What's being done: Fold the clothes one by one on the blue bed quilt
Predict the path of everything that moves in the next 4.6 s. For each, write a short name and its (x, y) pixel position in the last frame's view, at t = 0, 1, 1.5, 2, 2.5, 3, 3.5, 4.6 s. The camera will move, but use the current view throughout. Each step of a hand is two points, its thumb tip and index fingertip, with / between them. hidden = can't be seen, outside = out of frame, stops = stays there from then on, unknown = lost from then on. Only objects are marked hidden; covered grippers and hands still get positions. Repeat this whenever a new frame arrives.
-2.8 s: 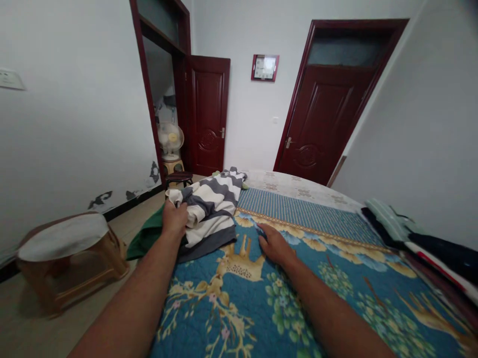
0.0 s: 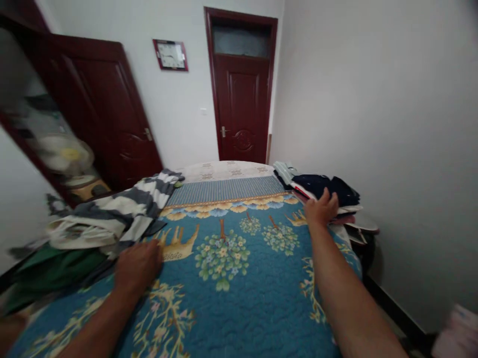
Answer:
navy dotted shirt: (329, 187) (222, 222) (227, 233) (219, 235) (214, 232) (213, 238) (220, 230) (224, 223)
right hand: (313, 200)/(324, 189) (203, 256)/(200, 254) (231, 222)/(228, 219) (215, 240)/(211, 222) (219, 231)/(218, 219) (213, 241)/(217, 214) (252, 214)/(252, 204) (273, 205)/(271, 202)

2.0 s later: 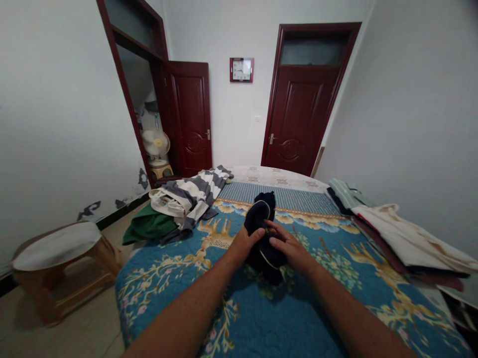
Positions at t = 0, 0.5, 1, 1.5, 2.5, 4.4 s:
navy dotted shirt: (264, 237) (260, 232) (259, 238) (264, 233) (269, 227) (266, 230)
left hand: (264, 230)/(264, 223) (254, 224)/(254, 231) (260, 233)/(261, 232) (235, 217)/(234, 218) (224, 220)/(224, 213) (226, 230)/(222, 227)
right hand: (269, 241)/(264, 222) (273, 233)/(270, 221) (264, 241)/(271, 216) (303, 228)/(303, 216) (331, 226)/(328, 221) (330, 223)/(327, 220)

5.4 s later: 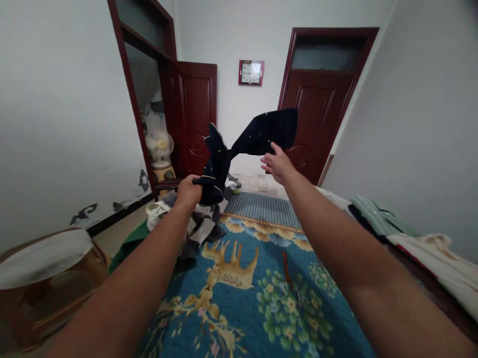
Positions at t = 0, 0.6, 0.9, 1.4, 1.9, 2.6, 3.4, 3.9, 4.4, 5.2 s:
navy dotted shirt: (239, 145) (218, 190) stops
white T-shirt with red logo: (441, 264) (441, 264) (441, 264) (441, 264) (441, 264) (455, 262) (265, 293) (266, 280) (283, 285) (296, 279)
left hand: (201, 188)/(204, 182) (208, 215)/(204, 208) (213, 239)/(207, 221) (253, 261)/(249, 250) (260, 263)/(257, 252) (260, 264)/(257, 254) (285, 270)/(280, 271) (270, 256)/(268, 259) (281, 277)/(282, 281) (300, 282)/(297, 271)
right hand: (263, 160)/(269, 145) (259, 255)/(253, 247) (265, 267)/(257, 256) (321, 271)/(311, 260) (453, 291)/(469, 277) (473, 289)/(464, 272) (321, 271)/(312, 267) (300, 273)/(297, 257) (312, 277)/(311, 250) (330, 267)/(333, 240)

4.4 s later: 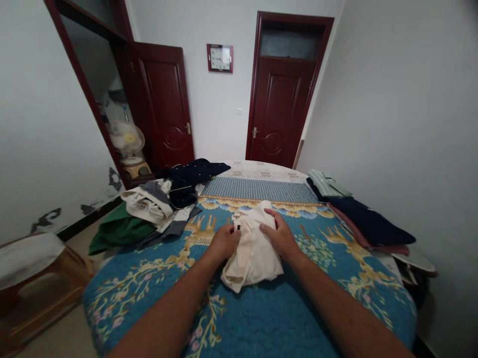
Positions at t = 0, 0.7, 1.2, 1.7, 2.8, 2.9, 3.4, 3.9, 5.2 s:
white T-shirt with red logo: (252, 247) (262, 239) (236, 230) (250, 232) (241, 227) (242, 227) (236, 224) (247, 228) (246, 232)
left hand: (242, 232)/(243, 235) (250, 228)/(252, 225) unknown
right hand: (262, 227)/(265, 211) (274, 217)/(279, 200) (265, 230)/(267, 217) unknown

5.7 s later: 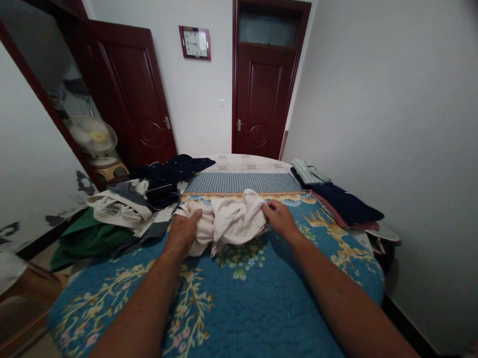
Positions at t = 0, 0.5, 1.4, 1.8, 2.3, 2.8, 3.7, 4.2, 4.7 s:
white T-shirt with red logo: (228, 221) (224, 221) (219, 222) (219, 221) (234, 220) (236, 230) (165, 171) stops

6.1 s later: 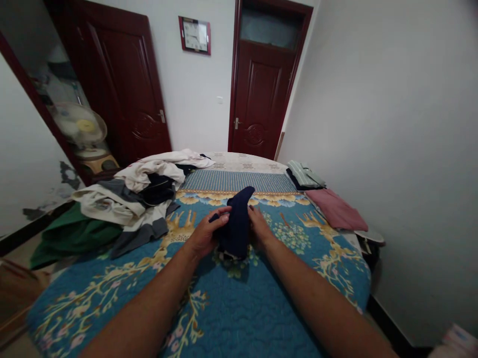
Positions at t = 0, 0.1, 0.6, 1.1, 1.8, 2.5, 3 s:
navy shirt with red and white stripes: (237, 225) (234, 227) (232, 233) (232, 234) (240, 226) (221, 224) (220, 222)
left hand: (231, 218)/(231, 209) (229, 217)/(228, 209) (226, 222)/(226, 212) (217, 222)/(220, 208) (209, 220)/(212, 203) (206, 216)/(204, 220) (210, 218)/(208, 218)

